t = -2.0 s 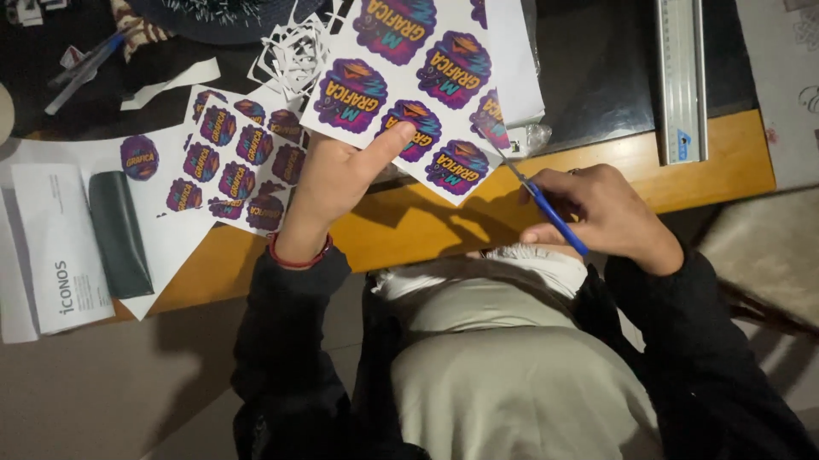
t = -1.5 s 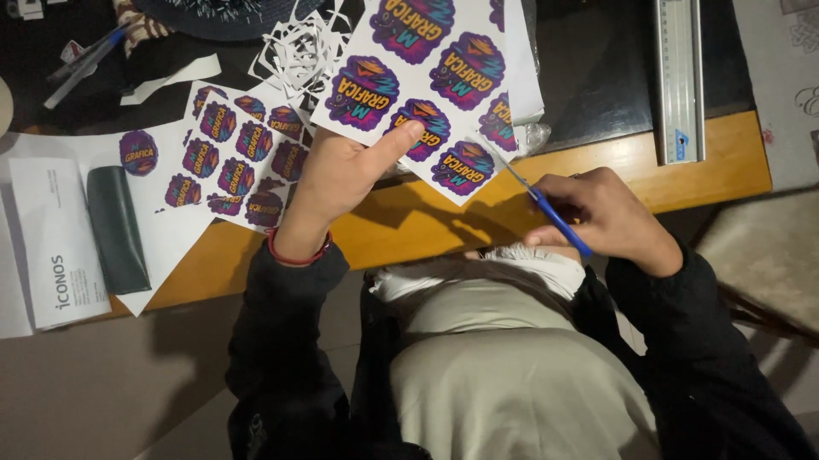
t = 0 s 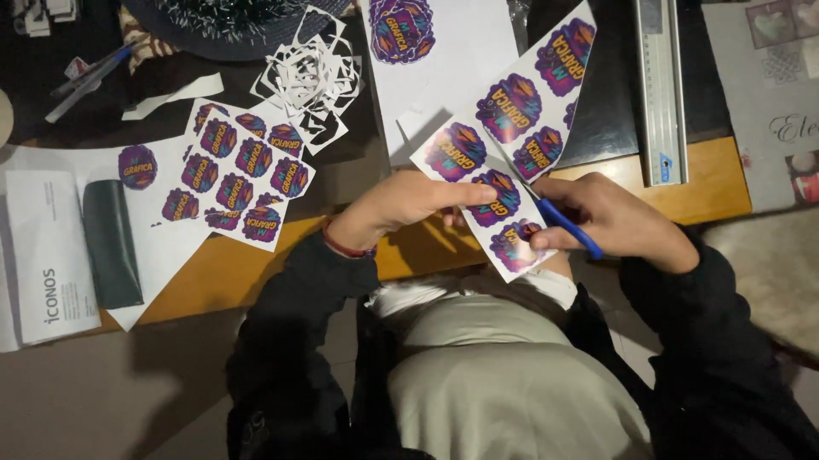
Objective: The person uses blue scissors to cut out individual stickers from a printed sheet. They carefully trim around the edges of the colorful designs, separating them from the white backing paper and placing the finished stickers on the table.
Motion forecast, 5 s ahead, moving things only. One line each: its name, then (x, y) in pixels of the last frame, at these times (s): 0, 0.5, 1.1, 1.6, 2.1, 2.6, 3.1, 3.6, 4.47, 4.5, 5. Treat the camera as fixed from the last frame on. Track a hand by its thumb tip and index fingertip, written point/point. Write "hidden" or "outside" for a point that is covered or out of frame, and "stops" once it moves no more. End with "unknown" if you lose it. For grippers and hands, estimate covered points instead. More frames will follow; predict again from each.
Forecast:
blue scissors: (537, 201) (527, 200) (509, 126) (582, 79) (575, 75) (609, 95) (435, 181) (336, 164) (299, 136) (297, 134) (422, 139)
purple logo sticker sheet: (505, 153) (507, 196) (467, 150) (420, 125) stops
angular sticker sheet offcut: hidden hidden (513, 85) (511, 113) (506, 116) (517, 150) (279, 109) (212, 135) (205, 138) (203, 139) (274, 106)
left hand: (494, 199)/(486, 196) (503, 224)/(494, 223) (459, 146)/(459, 167) (410, 124)/(398, 136) (423, 121)/(398, 141) (482, 165)/(464, 182) (292, 145)/(314, 151) (216, 167)/(239, 167) (213, 162)/(238, 158) (212, 161)/(237, 158) (279, 138)/(270, 162)
right hand: (522, 244)/(521, 211) (513, 247)/(533, 226) (491, 171)/(519, 176) (541, 106)/(569, 81) (540, 85)/(563, 56) (547, 116)/(579, 76) (422, 230)/(439, 202) (329, 211)/(352, 198) (289, 174)/(328, 176) (288, 173)/(328, 177) (408, 186)/(427, 168)

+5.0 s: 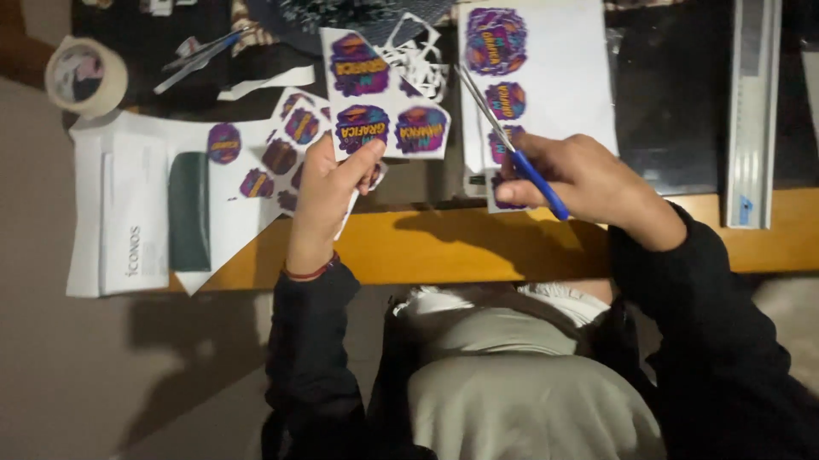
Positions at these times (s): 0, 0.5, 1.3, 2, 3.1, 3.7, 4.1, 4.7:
blue scissors: (514, 153) (555, 195) (558, 200) (590, 176) (588, 133) (422, 120) (429, 123) (670, 148)
angular sticker sheet offcut: (377, 105) (479, 137) (499, 157) (560, 157) (466, 22) (357, 76) (354, 79) (394, 102)
left hand: (382, 136)/(368, 157) (452, 157)/(448, 167) (476, 172)/(458, 199) (534, 161)/(514, 152) (453, 37)/(454, 48) (342, 97)/(350, 109) (337, 100)/(346, 110) (388, 85)/(381, 62)
right hand: (495, 197)/(511, 181) (547, 241)/(553, 206) (550, 249)/(559, 219) (584, 221)/(592, 191) (572, 164)/(569, 170) (406, 156)/(439, 164) (415, 161)/(451, 166) (633, 178)/(629, 173)

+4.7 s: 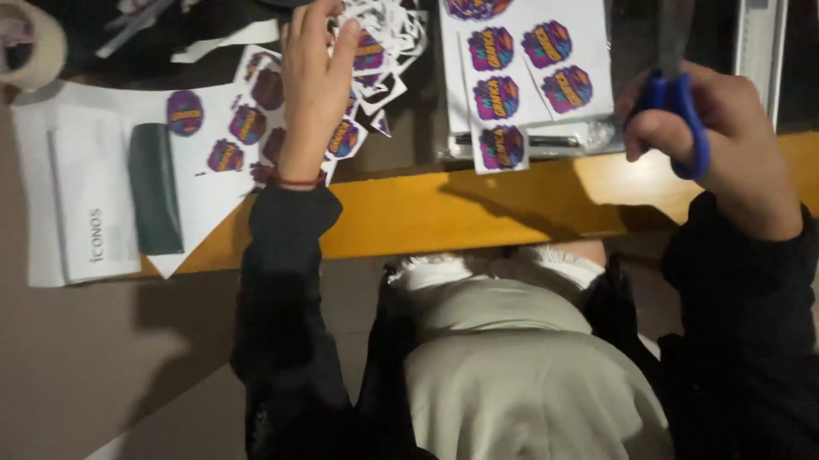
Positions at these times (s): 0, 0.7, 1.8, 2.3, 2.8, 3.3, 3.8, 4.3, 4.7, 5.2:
blue scissors: (669, 83) (676, 163) (455, 80) (546, 28) (630, 42) (574, 180) (541, 160) (531, 156) (513, 143) (508, 180)
purple logo sticker sheet: (496, 98) (478, 77) (282, 26) (291, 48) (362, 56) (451, 55) (494, 83) (485, 87) (472, 117) (451, 81)
two-sticker strip: (557, 66) (557, 66) (557, 66) (534, 42) (551, 55) (579, 51) stops
left hand: (353, 29)/(344, 3) (458, 143)/(461, 123) (237, 109)/(217, 89) (242, 120)/(229, 104) (294, 112)/(288, 93) (374, 96)/(357, 64) (412, 117)/(400, 81) (410, 126)/(399, 90) (400, 149)/(396, 115) (405, 107)/(398, 67)
right hand: (627, 121)/(623, 116) (641, 196)/(635, 192) (462, 92)/(485, 69) (515, 51)/(524, 27) (572, 70)/(594, 35) (552, 217)/(553, 187) (514, 201)/(526, 181) (507, 191)/(524, 191) (490, 180)/(504, 179) (490, 226)/(508, 205)

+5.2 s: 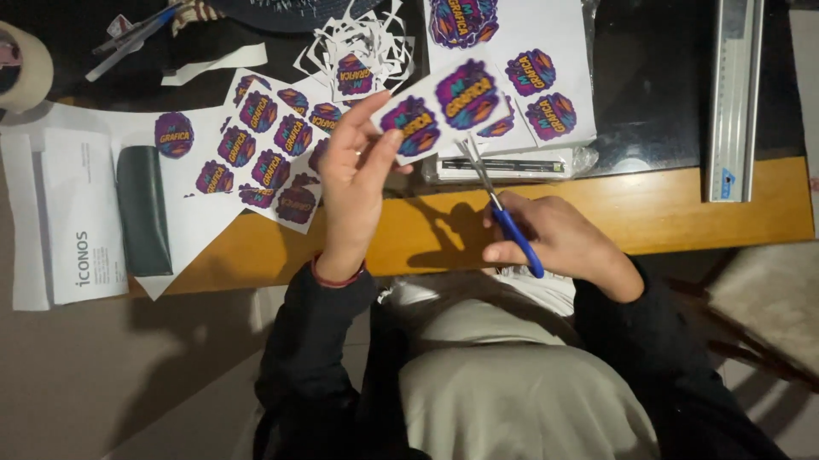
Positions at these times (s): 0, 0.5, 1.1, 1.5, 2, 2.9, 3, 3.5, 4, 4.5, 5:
blue scissors: (496, 204) (507, 194) (513, 182) (543, 168) (623, 96) (541, 217) (518, 217) (501, 207) (503, 202) (515, 167) (555, 183)
purple logo sticker sheet: (439, 112) (481, 118) (499, 142) (454, 128) (463, 122) hidden hidden hidden hidden hidden hidden
two-sticker strip: (541, 93) (541, 93) (541, 93) (541, 93) (570, 90) (528, 119) (512, 123) (486, 155) (477, 154) (451, 136) hidden
left hand: (394, 136)/(386, 98) (436, 143)/(430, 103) (454, 161)/(457, 121) (440, 136)/(441, 97) (552, 167)/(550, 103) (453, 154)/(468, 136) (444, 148)/(453, 120) (442, 161)/(456, 123) (439, 162)/(453, 111) (458, 121)/(461, 83) (359, 130)/(327, 87)
right hand: (479, 250)/(497, 229) (486, 235)/(503, 219) (491, 225)/(505, 213) (519, 200)/(526, 207) (579, 122)/(635, 92) (530, 268)/(549, 241) (508, 266)/(527, 239) (482, 253)/(493, 224) (482, 240)/(498, 227) (492, 199)/(515, 211) (527, 209)/(535, 212)

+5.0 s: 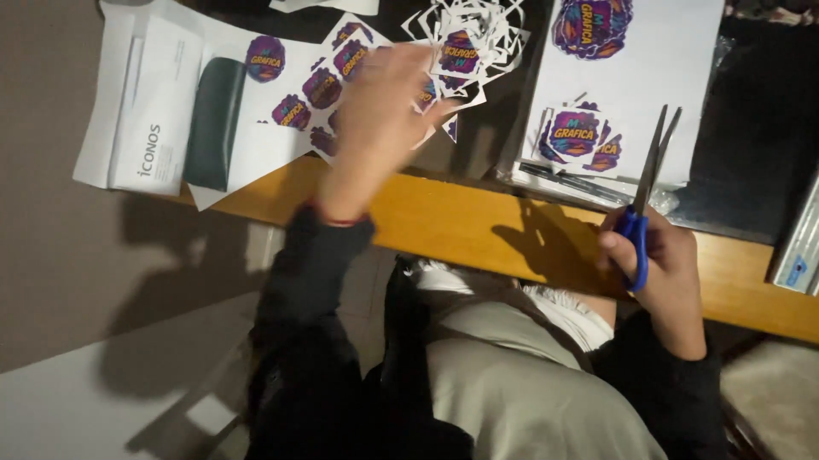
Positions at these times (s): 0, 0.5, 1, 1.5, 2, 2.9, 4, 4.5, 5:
blue scissors: (639, 215) (610, 230) (617, 232) (605, 228) (604, 229) (599, 236) (569, 242) (607, 237) (614, 229)
triangular sticker sheet: (343, 89) (343, 89) (343, 89) (343, 89) (343, 89) (367, 104) (467, 65) (561, 111) (564, 117)
left hand: (455, 105)/(440, 53) (454, 89)/(461, 28) (405, 88)/(402, 26) (267, 82)/(256, 24) (321, 92)/(300, 62) (333, 126)/(310, 86) (407, 94)/(401, 62) (485, 112)/(506, 83) (488, 104)/(493, 77)
right hand: (602, 232)/(605, 237) (571, 255)/(580, 247) (577, 258)/(584, 251) (567, 258)/(575, 247) (568, 257)/(576, 244) (562, 263)/(572, 251) (544, 273)/(556, 249) (586, 280)/(610, 247) (592, 277)/(613, 252)

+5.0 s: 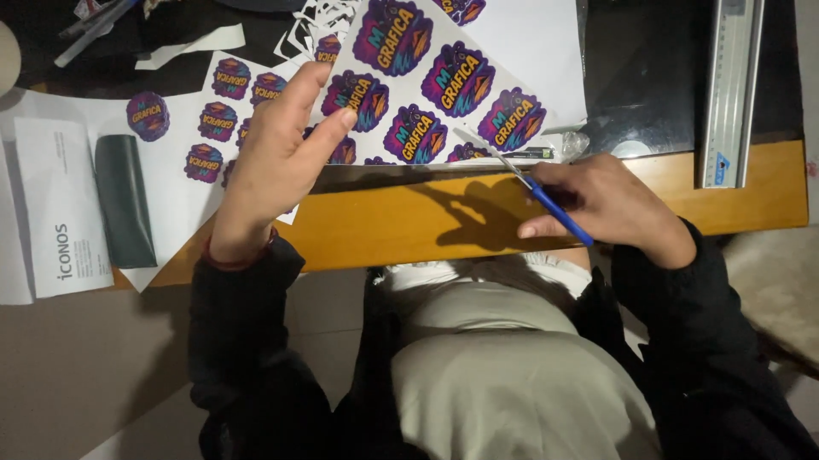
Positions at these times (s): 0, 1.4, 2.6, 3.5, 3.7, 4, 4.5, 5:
blue scissors: (531, 187) (529, 182) (502, 177) (429, 157) (507, 173) (509, 187) (521, 168) (515, 165)
triangular sticker sheet: (422, 102) (445, 136) (440, 183) (304, 166) stops
three-sticker strip: hidden hidden hidden (342, 7) (368, 20) (445, 60) (481, 103) (476, 122)
left hand: (351, 110)/(349, 81) (388, 144)/(385, 92) (414, 178)/(422, 89) (274, 53)/(283, 67) (290, 63)/(300, 70) (352, 102)/(360, 103) (394, 147)/(399, 145) (396, 157)/(401, 152)
right hand: (522, 240)/(540, 208) (525, 233)/(548, 209) (500, 220)/(502, 191) (420, 196)/(460, 168) (485, 217)/(502, 209) (484, 227)/(499, 210) (493, 209)/(507, 199) (487, 202)/(501, 201)

